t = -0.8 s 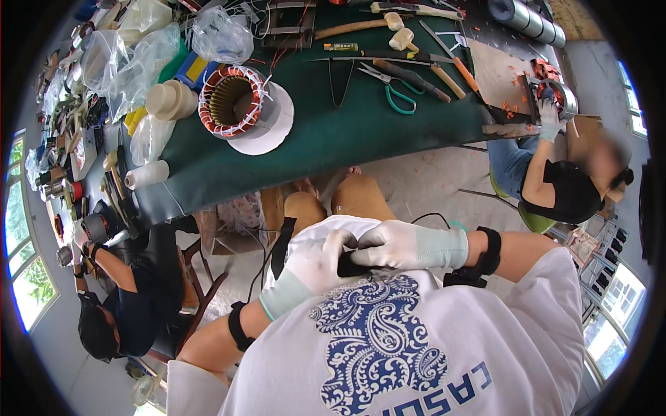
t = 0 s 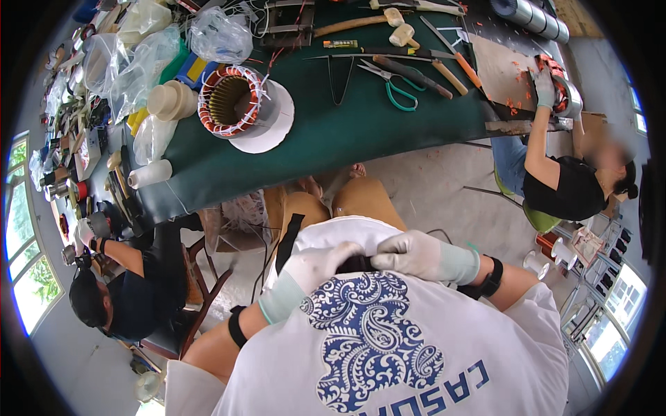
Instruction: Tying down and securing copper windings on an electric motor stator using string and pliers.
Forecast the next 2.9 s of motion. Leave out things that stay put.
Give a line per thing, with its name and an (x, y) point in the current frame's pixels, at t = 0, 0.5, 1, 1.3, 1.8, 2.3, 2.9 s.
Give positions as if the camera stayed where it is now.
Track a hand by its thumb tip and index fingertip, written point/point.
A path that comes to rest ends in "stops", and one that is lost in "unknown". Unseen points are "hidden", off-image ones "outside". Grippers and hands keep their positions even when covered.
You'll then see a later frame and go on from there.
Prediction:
left hand: (361, 275)/(363, 250) (326, 269)/(327, 240) (327, 269)/(331, 248) (329, 269)/(326, 249) (326, 270)/(324, 250) (330, 280)/(330, 254) (331, 266)/(330, 244)
right hand: (372, 261)/(373, 273) (385, 252)/(384, 249) (367, 257)/(366, 239) (343, 268)/(329, 238) (345, 276)/(335, 250) (370, 276)/(373, 251) (362, 260)/(362, 243)

